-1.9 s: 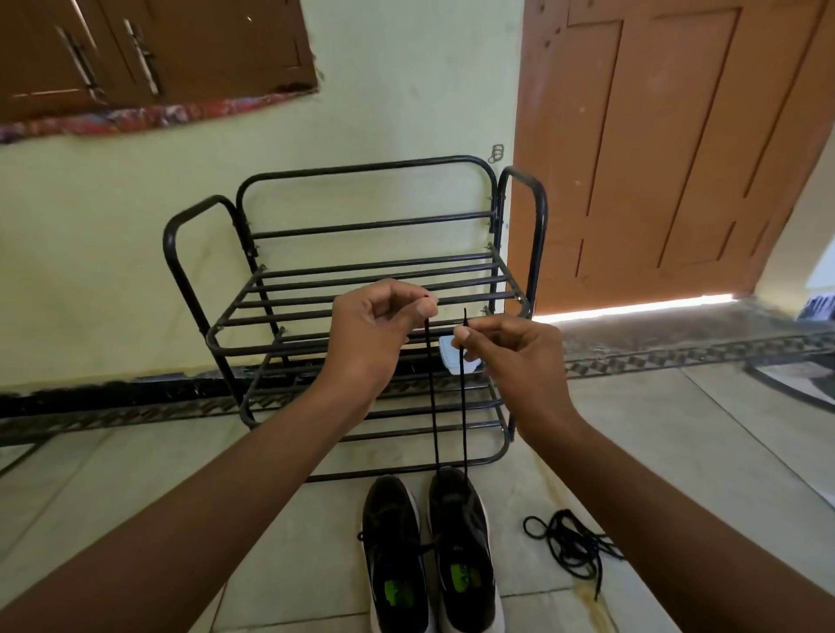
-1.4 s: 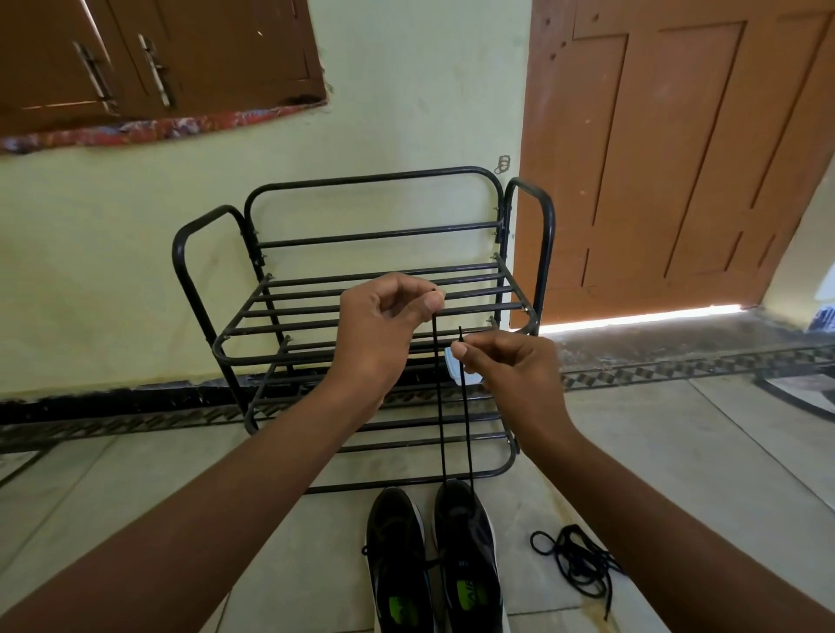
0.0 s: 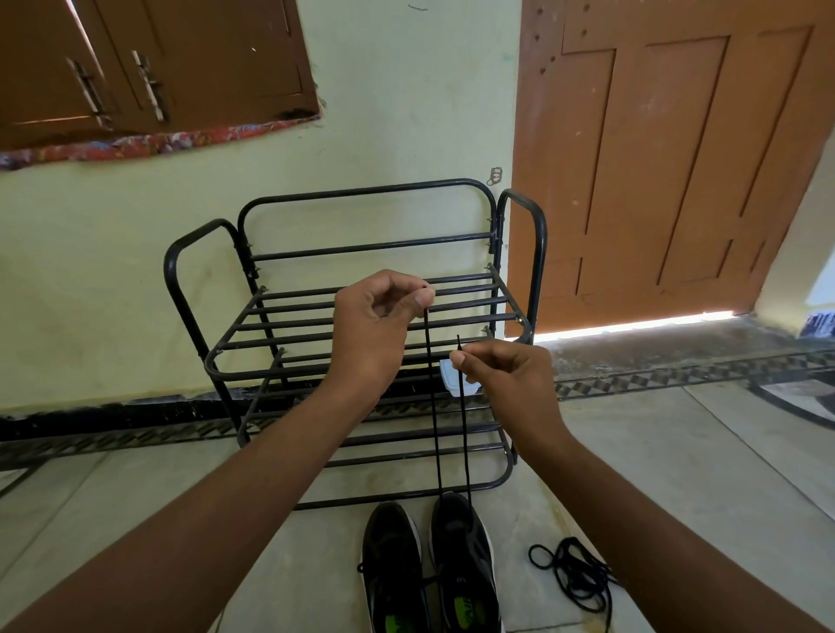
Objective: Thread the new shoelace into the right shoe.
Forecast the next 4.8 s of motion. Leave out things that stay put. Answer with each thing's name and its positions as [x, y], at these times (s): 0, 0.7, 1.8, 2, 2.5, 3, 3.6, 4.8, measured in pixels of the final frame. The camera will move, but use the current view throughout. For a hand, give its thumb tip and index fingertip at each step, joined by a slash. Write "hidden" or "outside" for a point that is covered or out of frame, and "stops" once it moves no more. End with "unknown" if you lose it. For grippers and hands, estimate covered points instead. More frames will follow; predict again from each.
black shoelace: [453, 459] [455, 460] [459, 468] [468, 513] [460, 523] [471, 525] [473, 527] [453, 481]
left hand: [423, 294]/[424, 294] [422, 288]/[424, 288] [414, 301]/[422, 302] [440, 368]/[447, 373] [448, 532]/[451, 515] [460, 547]/[449, 529] [461, 545]/[448, 532] [419, 352]/[427, 346]
right hand: [460, 354]/[458, 351] [458, 351]/[458, 350] [464, 363]/[463, 369] [470, 403]/[472, 413] [483, 525]/[469, 517] [494, 524]/[489, 523] [498, 519]/[497, 522] [477, 339]/[472, 338]

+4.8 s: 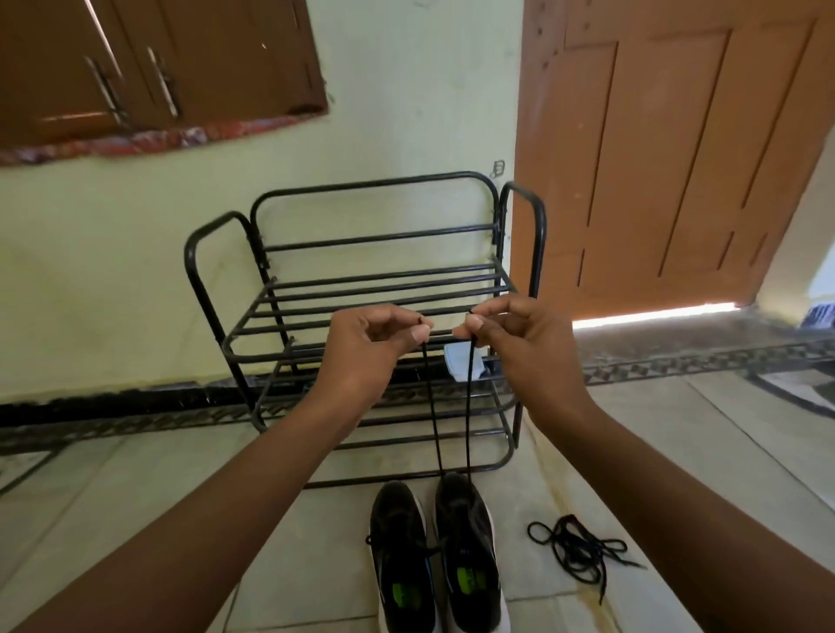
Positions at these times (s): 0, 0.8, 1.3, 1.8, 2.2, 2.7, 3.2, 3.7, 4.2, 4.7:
black shoelace: [454, 446] [455, 447] [453, 445] [454, 444] [453, 444] [456, 484] [466, 503] [457, 509] [456, 520] [451, 629]
left hand: [423, 330]/[430, 324] [427, 312]/[426, 310] [427, 314]/[425, 313] [424, 310]/[424, 311] [428, 309]/[426, 310] [397, 347]/[402, 352] [453, 501]/[438, 501] [433, 525]/[436, 515] [468, 626]/[459, 611] [467, 531]/[453, 523]
right hand: [477, 318]/[472, 317] [461, 306]/[465, 296] [453, 308]/[461, 297] [455, 309]/[464, 294] [453, 307]/[465, 296] [482, 338]/[484, 336] [484, 482]/[476, 481] [482, 512]/[476, 503] [487, 513]/[483, 518] [485, 490]/[476, 488]

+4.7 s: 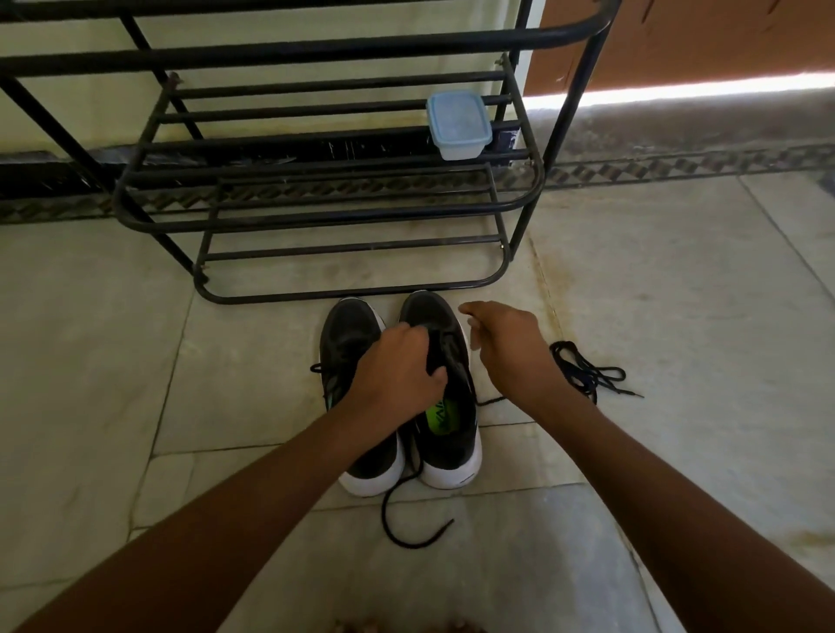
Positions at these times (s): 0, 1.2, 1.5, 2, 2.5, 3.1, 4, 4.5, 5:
black shoelace: [417, 467] [413, 460] [416, 462] [416, 461] [400, 399] [396, 371] [400, 378] [415, 452] [414, 443]
left hand: [445, 365]/[427, 356] [402, 347]/[409, 345] [407, 349]/[411, 345] [401, 340]/[411, 341] [380, 303]/[392, 300] [357, 250]/[373, 275] [423, 411]/[415, 447] [401, 369]/[412, 368] [389, 329]/[406, 324]
right hand: [474, 320]/[461, 316] [437, 344]/[423, 348] [433, 340]/[418, 342] [434, 338]/[423, 334] [461, 383]/[459, 363] stops

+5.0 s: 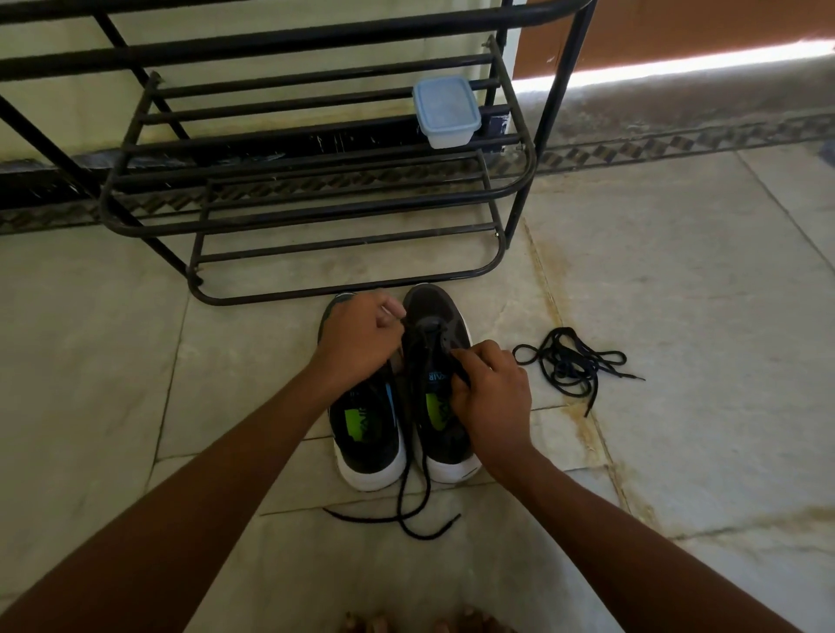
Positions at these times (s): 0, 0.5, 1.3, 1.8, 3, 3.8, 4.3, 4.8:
black shoelace: [415, 437] [412, 422] [408, 383] [407, 389] [419, 398] [419, 402] [418, 405] [418, 414]
left hand: [385, 324]/[401, 318] [415, 282]/[422, 272] [332, 320]/[337, 336] [394, 301]/[396, 327] [439, 332]/[447, 331] [440, 330]/[444, 324] [440, 331]/[444, 324] [444, 338]/[448, 332]
right hand: [459, 378]/[455, 356] [450, 359]/[455, 334] [468, 270]/[471, 254] [438, 371]/[453, 343] [461, 342]/[452, 334] stops

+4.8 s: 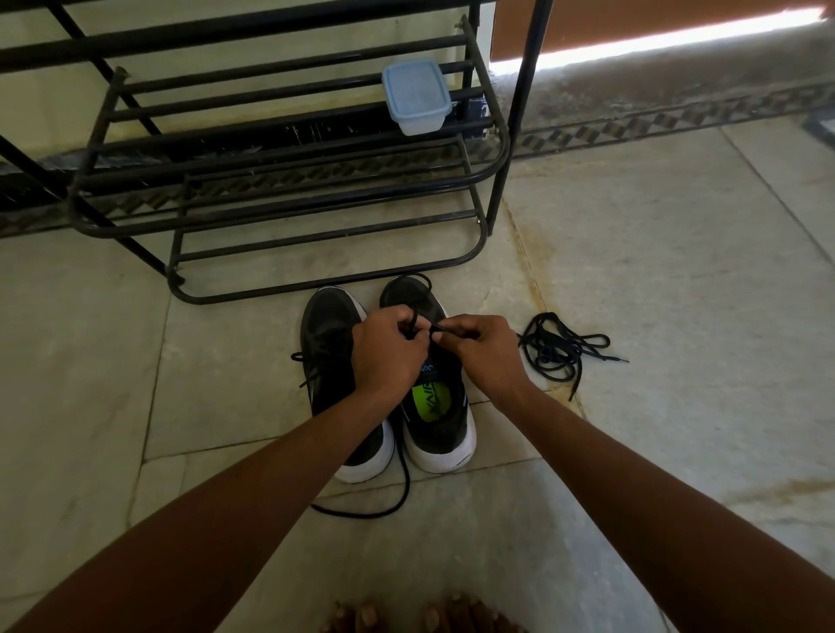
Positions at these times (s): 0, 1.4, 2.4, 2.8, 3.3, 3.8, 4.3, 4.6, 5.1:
black shoelace: [402, 405] [430, 332] [430, 330] [428, 329] [430, 343] [420, 347] [397, 325] [405, 312] [409, 313]
left hand: [426, 328]/[429, 321] [414, 343]/[416, 351] [416, 340]/[405, 330] [413, 341]/[405, 329] [397, 323]/[390, 342] [391, 340]/[394, 342] [385, 290]/[387, 277] [340, 290]/[355, 279] [280, 330]/[289, 337]
right hand: [437, 333]/[432, 327] [470, 331]/[474, 315] [437, 315]/[447, 320] [429, 307]/[443, 320] [482, 392]/[467, 385] [437, 354]/[452, 352] [426, 325]/[422, 312] [408, 273]/[408, 285] [429, 279]/[428, 277]

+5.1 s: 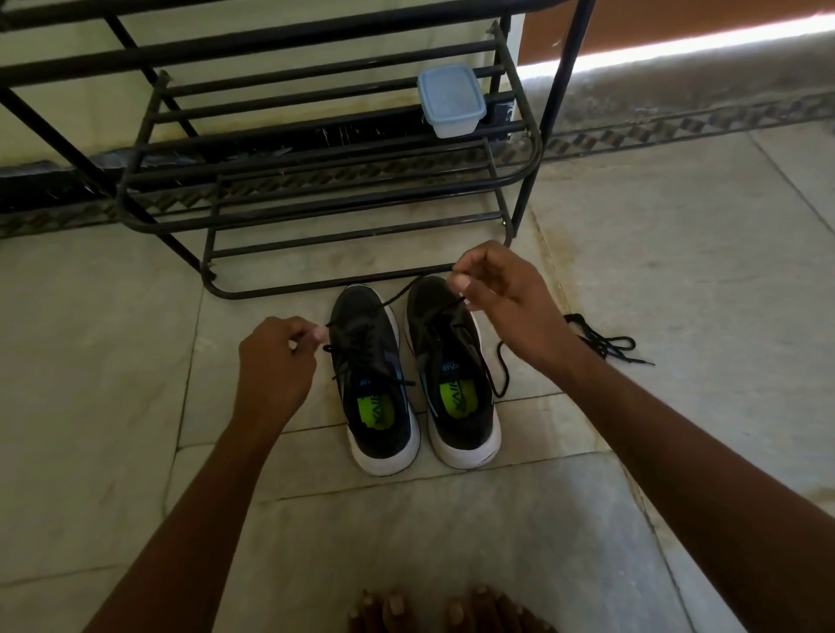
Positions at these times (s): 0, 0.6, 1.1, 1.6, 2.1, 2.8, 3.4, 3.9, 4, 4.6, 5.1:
black shoelace: [441, 311] [452, 319] [465, 326] [466, 324] [466, 320] [473, 326] [482, 328] [495, 344] [494, 343] [495, 350] [492, 352]
left hand: [314, 325]/[322, 332] [414, 329]/[418, 325] [449, 322]/[445, 323] [456, 325]/[449, 324] [459, 322]/[451, 323] [447, 342]/[437, 330] [460, 353]/[438, 330] [486, 351]/[453, 307] [485, 355]/[448, 305] [477, 362]/[453, 307] [448, 373]/[454, 305]
right hand: [463, 278]/[462, 276] [458, 353]/[463, 341] [477, 343]/[469, 342] [478, 344]/[471, 342] [482, 327]/[467, 332] [507, 312]/[495, 310] [524, 283]/[519, 293] [522, 282]/[529, 306] [507, 284]/[519, 301] [493, 329]/[487, 342] [494, 332]/[487, 341]

